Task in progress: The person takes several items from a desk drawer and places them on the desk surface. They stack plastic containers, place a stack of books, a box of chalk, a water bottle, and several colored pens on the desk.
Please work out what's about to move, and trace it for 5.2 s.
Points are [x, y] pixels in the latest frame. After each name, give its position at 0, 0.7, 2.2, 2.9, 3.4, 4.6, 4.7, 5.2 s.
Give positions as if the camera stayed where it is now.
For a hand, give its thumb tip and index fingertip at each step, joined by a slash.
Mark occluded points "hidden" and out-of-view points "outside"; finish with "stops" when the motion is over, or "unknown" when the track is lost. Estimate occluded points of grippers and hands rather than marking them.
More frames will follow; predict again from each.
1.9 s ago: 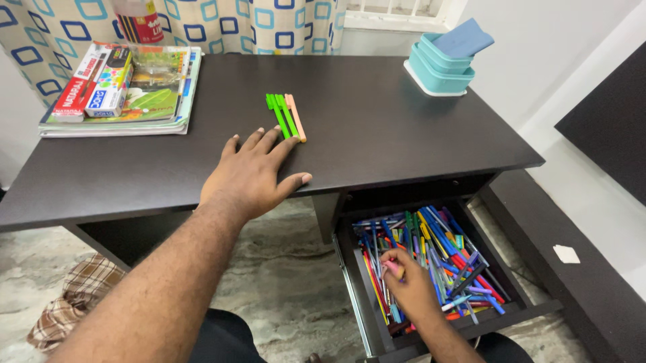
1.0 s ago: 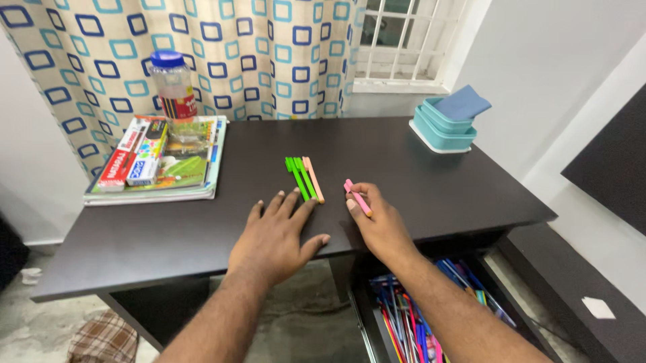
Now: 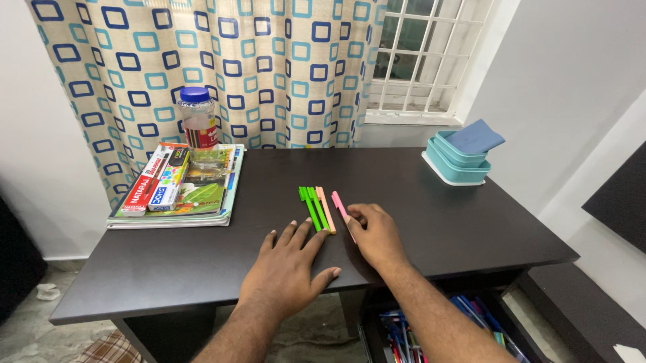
hot pink pen: hidden hidden outside [440, 360] [456, 350] [356, 205] [352, 203] [347, 209]
left hand: [336, 269]/[323, 227] [337, 270]/[323, 227] [339, 268]/[327, 227] [339, 267]/[328, 229] [336, 268]/[321, 226] [273, 245]/[267, 233] stops
right hand: [349, 219]/[350, 209] [345, 226]/[348, 209] outside outside outside [357, 215]/[361, 205] [353, 212]/[357, 202] [352, 205]/[351, 200]

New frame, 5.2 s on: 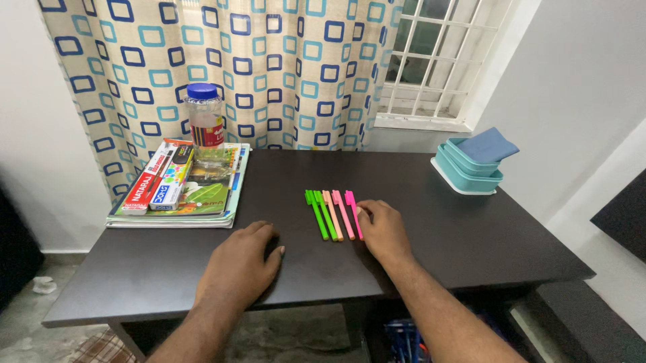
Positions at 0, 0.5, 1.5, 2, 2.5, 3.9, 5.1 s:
right hand: [361, 210]/[360, 205] [345, 219]/[347, 206] [431, 336]/[421, 331] outside outside outside outside

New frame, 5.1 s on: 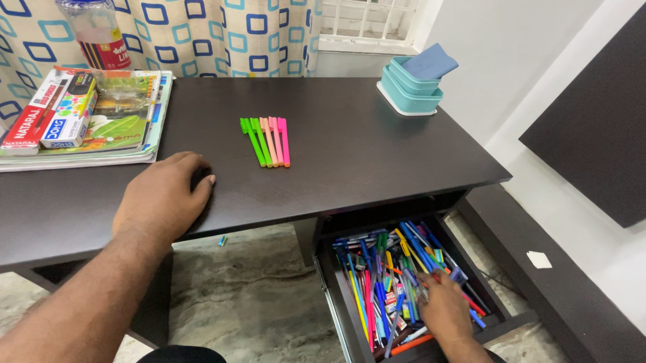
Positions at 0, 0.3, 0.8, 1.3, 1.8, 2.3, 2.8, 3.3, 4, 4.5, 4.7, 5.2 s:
red pen: [462, 295] [462, 295] [462, 295] [462, 295] [462, 295] [462, 295] [462, 295] [454, 294] [444, 291] [426, 269] [430, 242] [326, 153]
left hand: [210, 179]/[205, 169] [211, 178]/[207, 167] [202, 173]/[205, 164] [206, 175]/[208, 164] [205, 176]/[207, 165] [206, 176]/[208, 165] [206, 175]/[208, 165] [207, 173]/[209, 165] [207, 173]/[209, 163] [204, 172]/[205, 163] [203, 172]/[204, 162] [193, 182]/[203, 162]
right hand: [420, 299]/[419, 273] [415, 304]/[412, 277] [399, 304]/[393, 277] [401, 301]/[406, 277] [365, 314]/[362, 284] [437, 306]/[439, 274] [419, 327]/[431, 282] [419, 299]/[426, 279] [447, 303]/[450, 286] [435, 275]/[436, 265] [438, 255]/[442, 250] [351, 190]/[348, 173]

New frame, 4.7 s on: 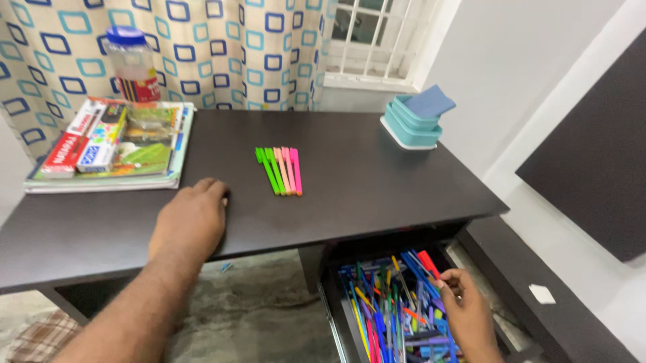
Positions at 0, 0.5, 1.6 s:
red pen: [433, 270] [350, 195] [295, 165]
left hand: [223, 201]/[224, 191] [213, 210]/[222, 191] [213, 215]/[224, 190]
right hand: [440, 285]/[444, 280] [358, 220]/[355, 204] [302, 184]/[307, 170]

